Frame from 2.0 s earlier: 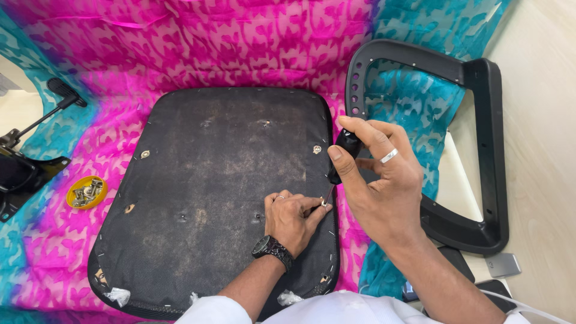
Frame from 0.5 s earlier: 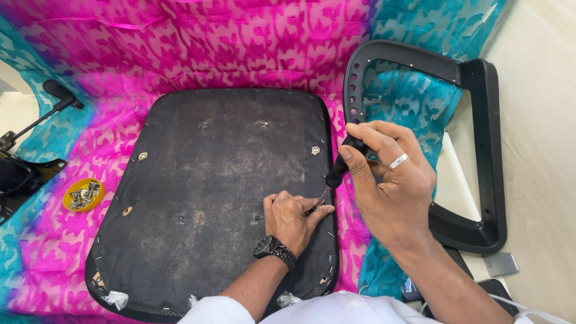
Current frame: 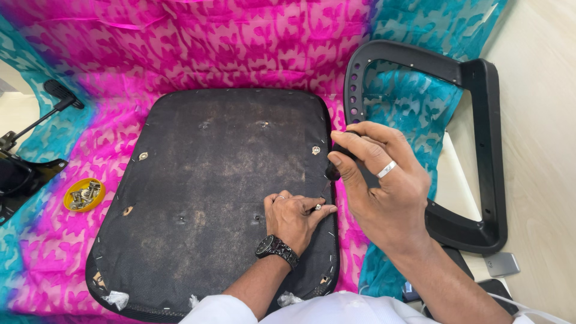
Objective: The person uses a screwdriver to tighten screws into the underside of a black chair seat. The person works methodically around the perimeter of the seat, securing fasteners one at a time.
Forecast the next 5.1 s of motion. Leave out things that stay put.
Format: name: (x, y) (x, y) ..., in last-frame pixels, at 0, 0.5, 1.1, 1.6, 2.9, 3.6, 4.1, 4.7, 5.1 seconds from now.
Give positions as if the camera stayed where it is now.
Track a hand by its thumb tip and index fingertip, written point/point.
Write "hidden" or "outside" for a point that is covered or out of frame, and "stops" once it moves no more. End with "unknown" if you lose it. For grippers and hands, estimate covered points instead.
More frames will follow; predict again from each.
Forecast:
right hand: (332, 154)/(339, 134) (343, 151)/(349, 132) (338, 153)/(347, 133) (326, 156)/(336, 126) (327, 155)/(340, 122) (320, 162)/(335, 126) (334, 148)/(339, 119) (325, 154)/(336, 123) (333, 150)/(343, 112)

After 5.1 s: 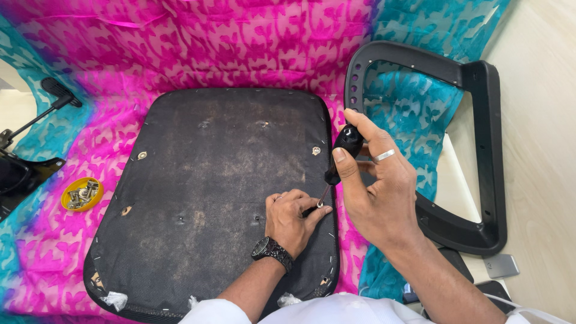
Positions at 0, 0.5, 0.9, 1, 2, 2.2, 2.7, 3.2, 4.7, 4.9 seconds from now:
right hand: (334, 150)/(345, 113) (324, 158)/(328, 122) (325, 157)/(332, 120) (328, 155)/(334, 118) (325, 157)/(335, 123) (339, 150)/(345, 116) (324, 157)/(338, 124) (327, 159)/(340, 125) (344, 151)/(353, 121) (349, 149)/(355, 121)

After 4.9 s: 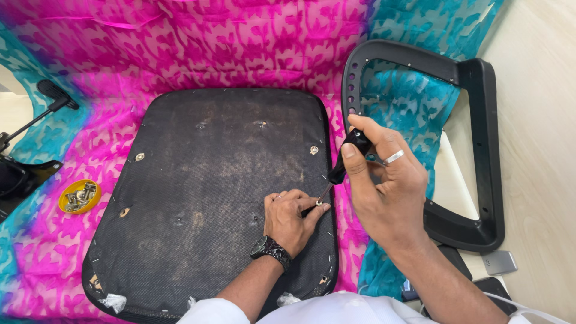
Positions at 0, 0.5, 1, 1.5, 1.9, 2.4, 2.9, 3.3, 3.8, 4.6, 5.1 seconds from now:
right hand: (346, 148)/(352, 120) (344, 149)/(351, 120) (341, 147)/(345, 117) (330, 156)/(344, 123) (331, 154)/(341, 124) (337, 149)/(343, 122) (336, 147)/(343, 116) (334, 149)/(347, 116) (332, 147)/(345, 112) (334, 155)/(351, 113) (334, 152)/(346, 117)

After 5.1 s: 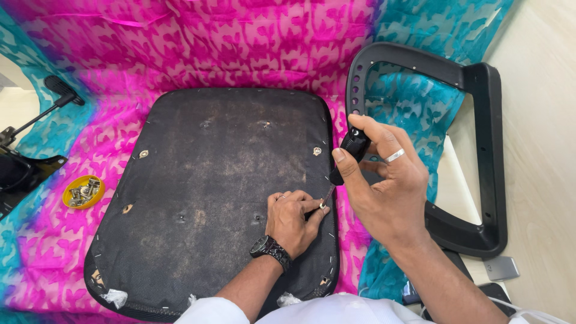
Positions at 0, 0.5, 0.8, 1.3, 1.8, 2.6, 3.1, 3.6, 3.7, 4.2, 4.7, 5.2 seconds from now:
black-handled screwdriver: (340, 168) (340, 171) (341, 169) (341, 169) (342, 174) (348, 161) (348, 162) (382, 151) (387, 154) (381, 226) (363, 237) (363, 239)
left hand: (325, 209)/(322, 204) (326, 209)/(321, 205) (328, 210)/(322, 204) (329, 209)/(321, 205) (329, 210)/(322, 205) (327, 207)/(323, 202) (325, 206)/(322, 202) (323, 203)/(318, 202) (323, 202)/(319, 201) (320, 199)/(317, 200) (317, 200)/(314, 197) (316, 202)/(316, 194)
right hand: (338, 152)/(351, 118) (336, 157)/(348, 123) (343, 149)/(346, 123) (342, 149)/(351, 118) (335, 157)/(353, 123) (355, 141)/(361, 109) (351, 145)/(359, 113) (409, 124)/(415, 101) (428, 122)/(424, 100) (335, 179)/(340, 174) (321, 191)/(319, 204) (323, 197)/(318, 205)

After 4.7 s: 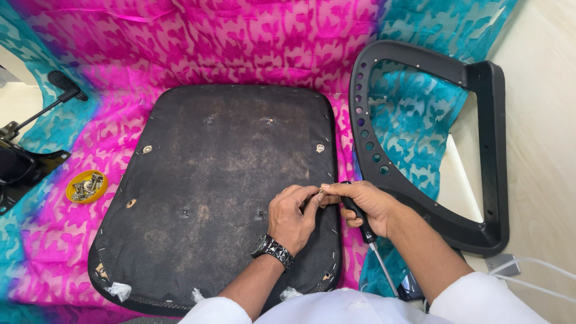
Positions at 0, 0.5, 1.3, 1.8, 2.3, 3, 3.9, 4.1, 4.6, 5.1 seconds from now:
black-handled screwdriver: (366, 232) (366, 235) (363, 235) (365, 241) (368, 260) (340, 253) (257, 202) (253, 199) (247, 197) (258, 203)
small metal screw: (321, 191) (320, 193) (320, 190) (322, 197) (320, 217) (280, 217) (140, 194) (95, 188) (55, 204) hidden
left hand: (320, 195)/(317, 192) (319, 197)/(319, 190) (320, 198)/(320, 178) (329, 204)/(322, 184) (316, 222)/(322, 211) (276, 218)/(280, 214) (137, 198)/(144, 192) (96, 191)/(98, 186) (54, 209)/(50, 206) (92, 189)/(95, 180)
right hand: (324, 186)/(322, 199) (326, 192)/(321, 200) (329, 187)/(321, 193) (328, 195)/(325, 194) (325, 218)/(325, 217) (289, 216)/(291, 202) (237, 206)/(258, 203) (233, 201)/(256, 200) (226, 197)/(251, 200) (237, 199)/(262, 204)

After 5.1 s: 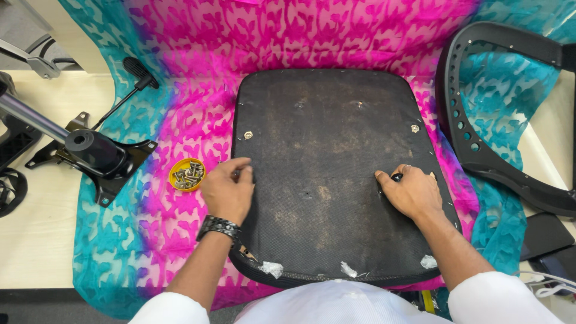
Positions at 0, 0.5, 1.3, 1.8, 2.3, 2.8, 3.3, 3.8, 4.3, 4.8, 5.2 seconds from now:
black-handled screwdriver: (397, 178) (389, 188) (406, 219) (430, 165) (453, 150) (491, 127) (482, 114) (476, 112) (477, 103) (474, 84) (472, 81)
left hand: (247, 169)/(247, 161) (357, 222)/(345, 183) (378, 197)/(370, 166) (398, 182)/(391, 186) (400, 186)/(392, 169) (433, 169)/(423, 137) (435, 158)/(417, 129) (439, 156)/(423, 125) (439, 157)/(420, 127) (429, 153)/(409, 121) (424, 144)/(411, 119)
right hand: (379, 175)/(394, 180) (379, 200)/(384, 189) (392, 202)/(384, 178) (440, 144)/(430, 149) (457, 143)/(473, 139) (482, 123)/(511, 121) (469, 114)/(496, 104) (462, 116)/(486, 101) (462, 109)/(490, 91) (455, 89)/(499, 44) (465, 65)/(483, 48)

